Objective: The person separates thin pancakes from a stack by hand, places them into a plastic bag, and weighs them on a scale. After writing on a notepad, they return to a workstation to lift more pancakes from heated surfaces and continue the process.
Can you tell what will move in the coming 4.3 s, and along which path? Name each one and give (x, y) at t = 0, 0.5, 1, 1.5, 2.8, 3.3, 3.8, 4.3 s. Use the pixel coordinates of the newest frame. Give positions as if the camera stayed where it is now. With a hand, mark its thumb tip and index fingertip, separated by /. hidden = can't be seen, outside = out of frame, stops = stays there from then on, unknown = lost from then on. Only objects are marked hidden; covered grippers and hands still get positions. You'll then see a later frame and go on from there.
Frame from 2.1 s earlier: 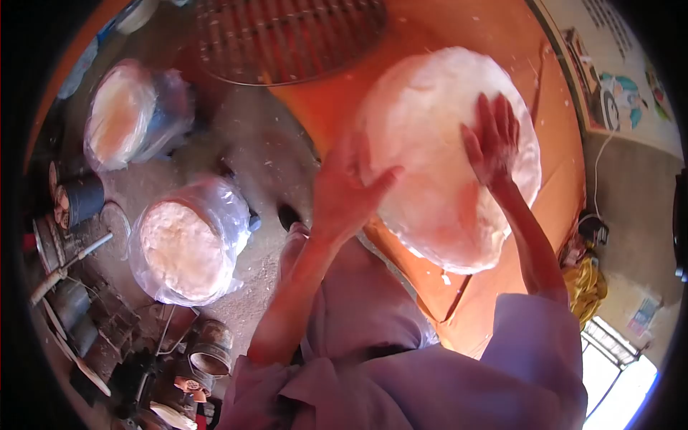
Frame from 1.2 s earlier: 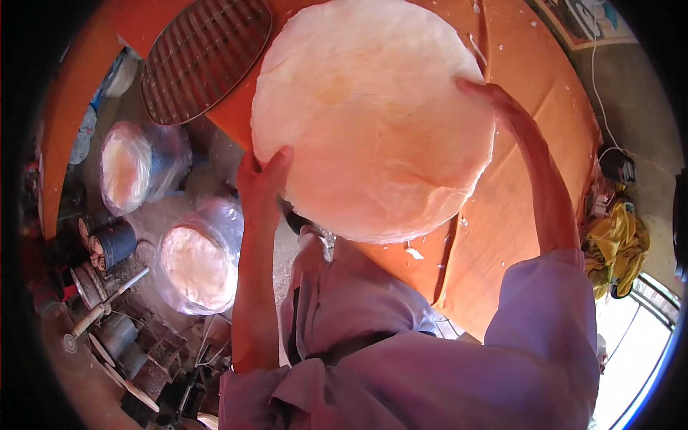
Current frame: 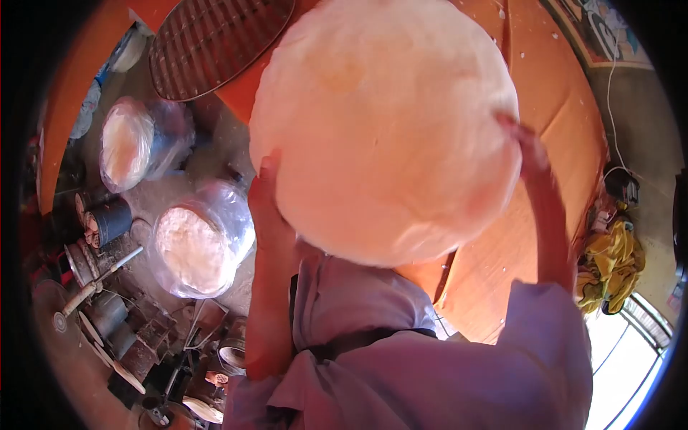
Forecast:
large stack of thin round pancakes: (384, 129) (378, 180) (319, 204) (179, 263) (184, 256) (185, 252) stops
clear plastic bag: (200, 242) (200, 242) (200, 242) hidden hidden hidden (227, 224) (228, 236)
left hand: (266, 160)/(288, 143) (269, 201)/(290, 189) (243, 251)/(257, 228) (176, 314)/(180, 299) (179, 296)/(183, 286) (184, 293)/(189, 283) (205, 292)/(208, 285) (203, 299)/(205, 292)
right hand: (504, 123)/(484, 115) (491, 207)/(474, 189) (479, 216)/(465, 188) (171, 241)/(172, 230) (180, 225)/(185, 209) (166, 219)/(176, 216) (221, 222)/(227, 226) (223, 235)/(228, 238)

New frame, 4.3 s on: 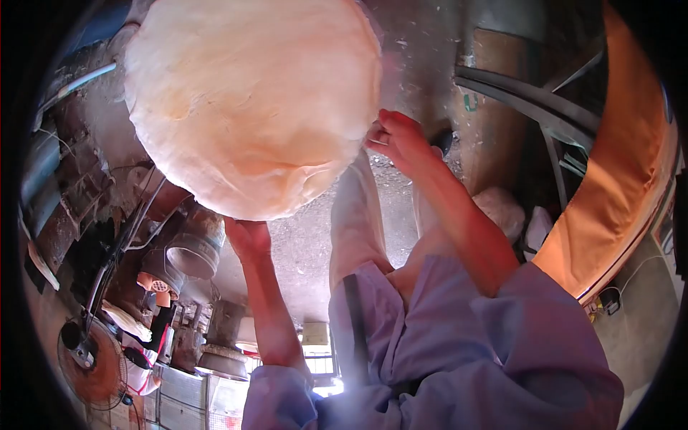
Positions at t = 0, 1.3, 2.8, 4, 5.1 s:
clear plastic bag: (372, 113) (275, 102) (248, 81) (233, 79) (257, 96)
left hand: (227, 202)/(231, 184) (194, 182)/(196, 173) (116, 140)/(117, 137) (98, 156)/(103, 149) (244, 208)/(245, 203)
right hand: (381, 109)/(373, 117) outside outside outside (380, 71)/(390, 75)

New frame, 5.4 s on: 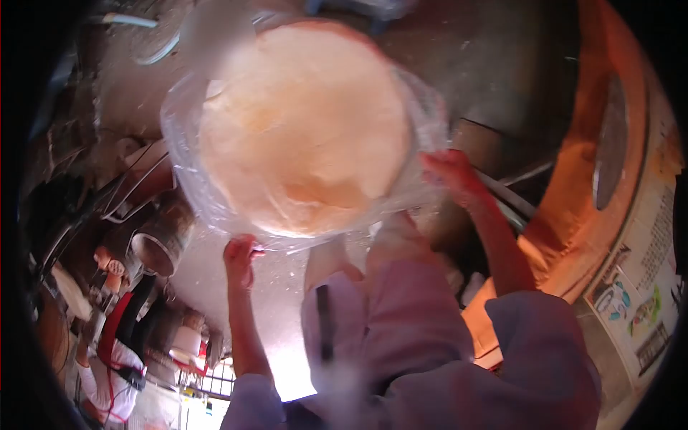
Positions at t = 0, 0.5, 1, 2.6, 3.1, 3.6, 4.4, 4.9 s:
round slatted bamboo rack: (609, 142) (626, 150) (490, 56) (283, 139) stops
left hand: (246, 239)/(249, 239) (257, 268)/(260, 268) (268, 289)/(270, 287) (323, 314)/(325, 310) (387, 296)/(387, 293) (357, 289)/(358, 293) (531, 129)/(520, 129) outside
right hand: (425, 152)/(425, 166) (609, 169)/(595, 145) (548, 184)/(532, 168) (456, 172)/(456, 172) (450, 102)/(446, 100) (516, 143)/(515, 147) (615, 74)/(625, 68) (622, 69)/(626, 62)

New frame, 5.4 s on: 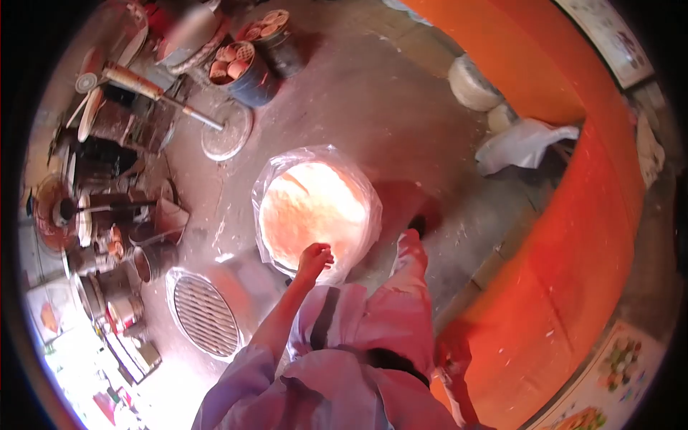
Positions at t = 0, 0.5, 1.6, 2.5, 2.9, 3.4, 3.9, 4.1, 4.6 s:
left hand: (328, 251)/(329, 248) (357, 200)/(336, 193) (330, 106)/(333, 108) (265, 5)/(266, 6) outside outside outside outside outside
right hand: (444, 347)/(446, 347) (519, 262)/(517, 265) (473, 59)/(479, 65) outside outside outside outside outside outside

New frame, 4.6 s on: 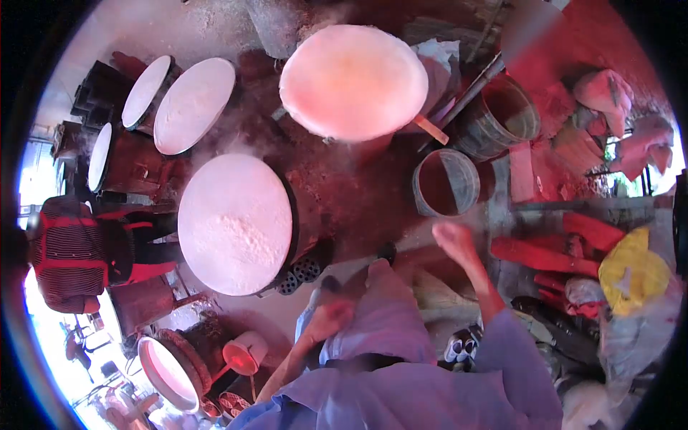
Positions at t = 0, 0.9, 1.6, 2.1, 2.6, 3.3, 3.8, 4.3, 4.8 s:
small stack of pancakes with golden center: (353, 83) (353, 76) (348, 74) (349, 83) (310, 58) (271, 399) (272, 411) outside outside
left hand: (348, 311)/(349, 305) (342, 125)/(364, 120) (303, 86)/(331, 81) (330, 105)/(333, 103) (240, 91)/(239, 84) outside outside outside outside
right hand: (435, 229)/(436, 230) (446, 99)/(445, 98) (433, 66)/(420, 84) (416, 57)/(405, 68) outside/(363, 7) (241, 399)/(241, 389) (236, 423)/(239, 420) outside outside

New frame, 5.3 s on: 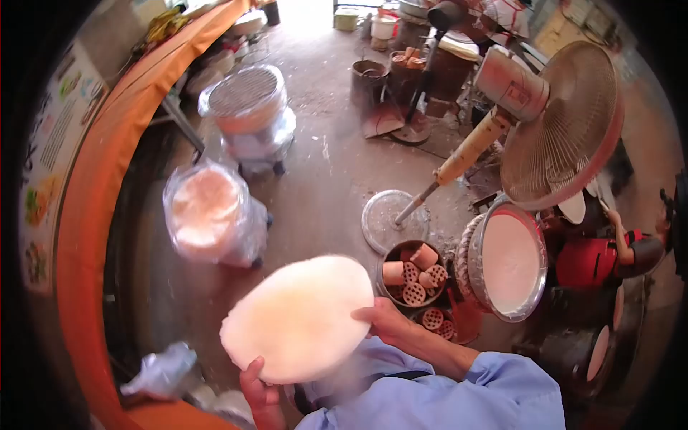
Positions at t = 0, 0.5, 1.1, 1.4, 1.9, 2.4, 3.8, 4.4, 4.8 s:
small stack of pancakes with golden center: (298, 318) (331, 151) (416, 87) (444, 78) (520, 55) (562, 75) (544, 104) stops
left hand: (260, 360)/(256, 342) (289, 143)/(293, 143) (397, 63)/(397, 69) (431, 57)/(432, 64) (509, 28)/(510, 32) (558, 44)/(559, 46) (512, 96)/(511, 101) (538, 79)/(541, 78) (523, 80)/(522, 82)
right hand: (353, 313)/(348, 312) (379, 170)/(373, 173) (437, 109)/(436, 113) (460, 94)/(460, 100) (541, 60)/(540, 64) (587, 79)/(585, 78) (504, 134)/(500, 140) (539, 85)/(544, 88) (534, 87)/(541, 92)

